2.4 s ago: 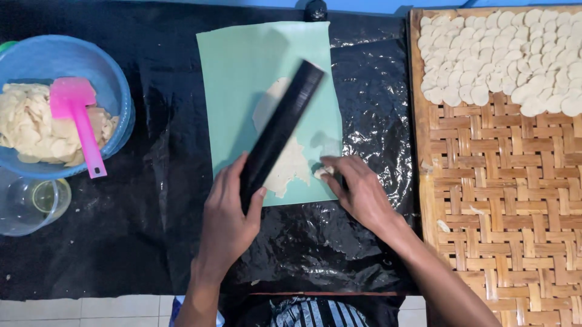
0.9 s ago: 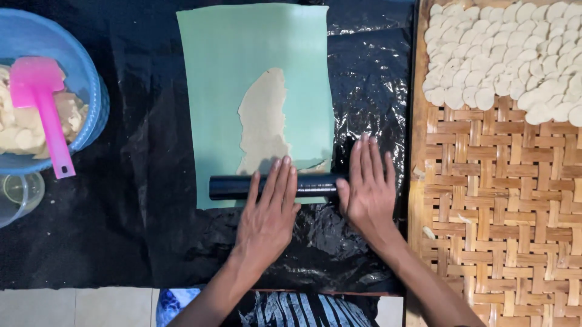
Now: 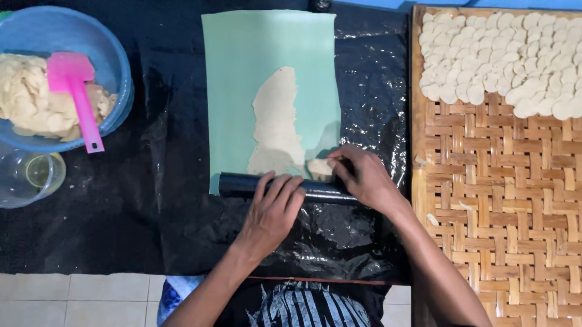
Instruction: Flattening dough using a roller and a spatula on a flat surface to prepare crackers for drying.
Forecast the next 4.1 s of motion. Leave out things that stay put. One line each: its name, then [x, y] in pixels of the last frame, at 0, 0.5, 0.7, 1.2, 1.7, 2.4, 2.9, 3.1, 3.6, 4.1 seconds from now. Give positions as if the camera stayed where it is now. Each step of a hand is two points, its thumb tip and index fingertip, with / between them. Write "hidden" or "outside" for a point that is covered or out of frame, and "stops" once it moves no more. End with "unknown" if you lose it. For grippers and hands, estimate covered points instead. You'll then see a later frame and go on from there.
black rolling pin: [305, 191] [294, 202] [295, 200] [296, 175] [296, 173] [300, 139] [298, 155] [299, 160] [299, 179] [300, 189]
small dough lump: [320, 168] [319, 163] [317, 164] [310, 146] stops
left hand: [295, 205]/[299, 191] [287, 215]/[289, 203] [289, 213]/[291, 198] [287, 187]/[300, 159] [311, 177]/[291, 140] [311, 124]/[295, 100] [310, 167]/[303, 141] [322, 171]/[303, 146] [309, 193]/[297, 158] [302, 230]/[298, 199]
right hand: [330, 166]/[330, 159] [332, 186]/[328, 173] [329, 177]/[331, 166] [340, 168]/[349, 154] [337, 156]/[351, 123] [368, 54]/[373, 39] [351, 121]/[354, 129] [344, 127]/[347, 122] [340, 176]/[362, 146] [346, 220]/[359, 192]

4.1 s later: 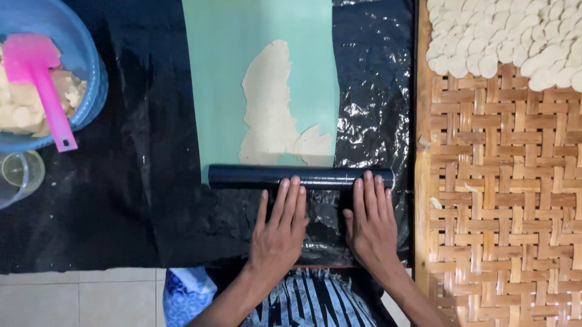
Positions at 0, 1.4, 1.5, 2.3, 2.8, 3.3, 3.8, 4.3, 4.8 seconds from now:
black rolling pin: [301, 177] [299, 138] [300, 135] [297, 109] [301, 95] [301, 143] [302, 179] [308, 198] [312, 222]
left hand: [305, 219]/[300, 188] [308, 116]/[288, 76] [309, 111]/[287, 68] [311, 70]/[283, 26] [306, 112]/[302, 82] [317, 148]/[292, 102] [314, 217]/[299, 177] [300, 217]/[288, 185] [294, 231]/[292, 225]
right hand: [349, 208]/[363, 180] [346, 99]/[359, 65] [348, 92]/[362, 56] [341, 67]/[353, 35] [359, 26]/[367, 15] [339, 106]/[358, 74] [342, 180]/[364, 146] [353, 220]/[362, 191] [337, 216]/[330, 199]

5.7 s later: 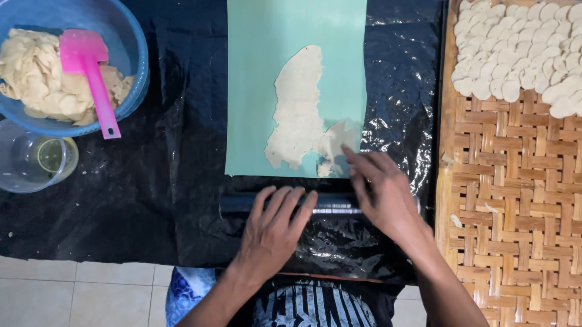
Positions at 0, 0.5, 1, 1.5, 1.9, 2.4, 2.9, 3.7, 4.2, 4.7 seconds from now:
black rolling pin: [316, 205] [307, 176] [300, 160] [313, 199] [311, 178] [305, 147] [309, 156] [316, 185] [325, 200] [316, 160]
left hand: [293, 217]/[310, 193] [308, 190]/[294, 153] [301, 140]/[274, 101] [295, 223]/[301, 190] [298, 194]/[301, 166] [300, 127]/[276, 90] [304, 156]/[280, 118] [302, 219]/[297, 189] [307, 215]/[309, 188] [320, 159]/[297, 118]
right hand: [351, 176]/[341, 149] [339, 152]/[340, 117] [332, 101]/[349, 63] [350, 194]/[368, 157] [374, 162]/[379, 130] [346, 126]/[360, 90] [348, 146]/[366, 111] [359, 210]/[374, 179] [370, 192]/[379, 185] [355, 132]/[366, 99]

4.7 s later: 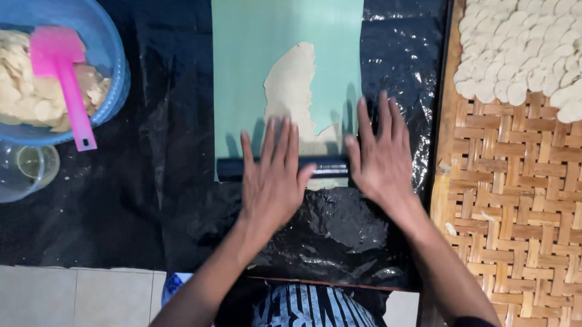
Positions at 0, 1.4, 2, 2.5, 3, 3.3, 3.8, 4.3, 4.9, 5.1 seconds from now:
black rolling pin: [311, 168] [315, 238] [314, 237] [315, 236] [315, 236] [316, 236] [314, 234] [311, 224] [302, 164] [302, 154]
thin dough scrap: hidden [320, 220] [313, 222] [325, 211] [324, 210] [334, 196] [326, 184] hidden hidden hidden
left hand: [315, 167]/[291, 123] [305, 251]/[297, 228] [303, 252]/[296, 233] [304, 251]/[297, 231] [304, 250]/[297, 230] [305, 250]/[297, 230] [303, 248]/[295, 226] [306, 239]/[306, 213] [307, 175]/[289, 132] [311, 145]/[290, 102]
right hand: [352, 139]/[365, 104] [335, 211]/[343, 202] [320, 222]/[326, 216] [348, 204]/[349, 196] [328, 217]/[335, 211] [348, 196]/[348, 189] [332, 186]/[333, 176] [335, 187]/[332, 177] [341, 145]/[355, 112] [345, 125]/[354, 90]

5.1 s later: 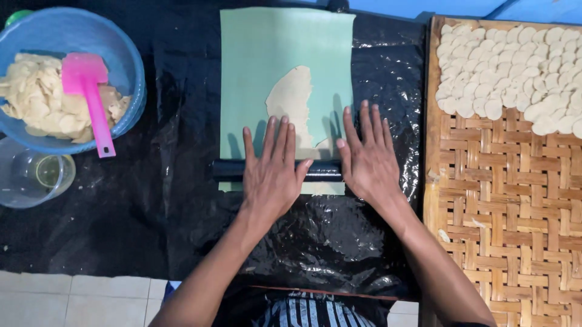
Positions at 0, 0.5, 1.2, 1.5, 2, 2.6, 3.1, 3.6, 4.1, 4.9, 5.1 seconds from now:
black rolling pin: [302, 171] [303, 214] [268, 196] [210, 174] [231, 170] [232, 141] [189, 164] [189, 166] [193, 169] [231, 103] [230, 106]
pink spatula: [91, 96] [91, 96] [91, 96] [91, 96] [91, 96] [68, 81] [298, 59] [313, 78] [349, 111] [358, 135] [396, 143]
green plastic mat: [286, 102] [286, 102] [286, 102] [286, 102] [286, 102] [286, 102] [286, 102] [274, 114] [300, 133] [305, 127] [302, 128]
left hand: [311, 162]/[289, 124] [291, 244]/[296, 216] [259, 225]/[237, 202] [233, 198]/[202, 188] [247, 191]/[215, 178] [239, 173]/[232, 164] [218, 188]/[207, 178] [215, 188]/[206, 175] [219, 191]/[205, 181] [247, 132]/[221, 116] [243, 135]/[217, 116]
right hand: [340, 142]/[348, 111] [341, 229]/[358, 195] [373, 191]/[373, 173] [358, 193]/[358, 181] [363, 182]/[380, 164] [70, 108]/[90, 100] [330, 119]/[325, 94] [351, 113]/[332, 74] [388, 139]/[372, 111] [414, 169]/[383, 132] [416, 176]/[414, 148]

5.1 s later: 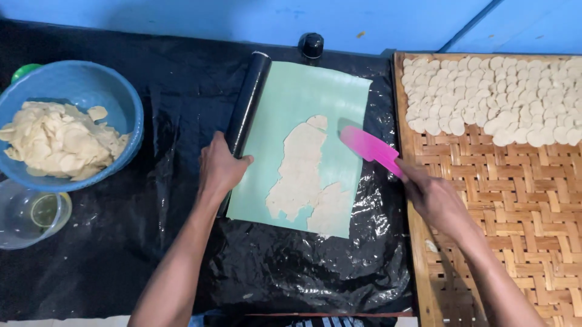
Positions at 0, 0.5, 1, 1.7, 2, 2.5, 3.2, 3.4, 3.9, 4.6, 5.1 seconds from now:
black rolling pin: [237, 134] [235, 140] [230, 132] [231, 135] [224, 135] [285, 203] [290, 204] [288, 203] [292, 177] [292, 215] [296, 217]
pink spatula: [382, 154] [347, 132] [352, 192] [352, 213] [387, 153] [361, 129] stops
green plastic mat: [301, 148] [299, 150] [295, 137] [295, 138] [291, 135] [288, 129] stops
small flat dough piece: [317, 122] [311, 119] [314, 180] [309, 216] [308, 213] hidden hidden hidden hidden hidden hidden
left hand: [249, 159]/[226, 145] [248, 163]/[225, 147] [247, 156]/[222, 146] [247, 159]/[223, 148] [243, 158]/[217, 147] [283, 216]/[272, 190] [300, 204]/[282, 165] [297, 208]/[280, 168] [294, 180]/[283, 147] [295, 227]/[284, 192] [302, 237]/[286, 200]
right hand: [404, 181]/[397, 156] [366, 144]/[368, 140] [378, 215]/[372, 200] [392, 224]/[372, 209] [404, 193]/[404, 169] [393, 162]/[397, 141] [325, 193]/[333, 162] [324, 192]/[334, 160] [334, 140]/[351, 118] [327, 210]/[340, 177] [326, 216]/[340, 180]

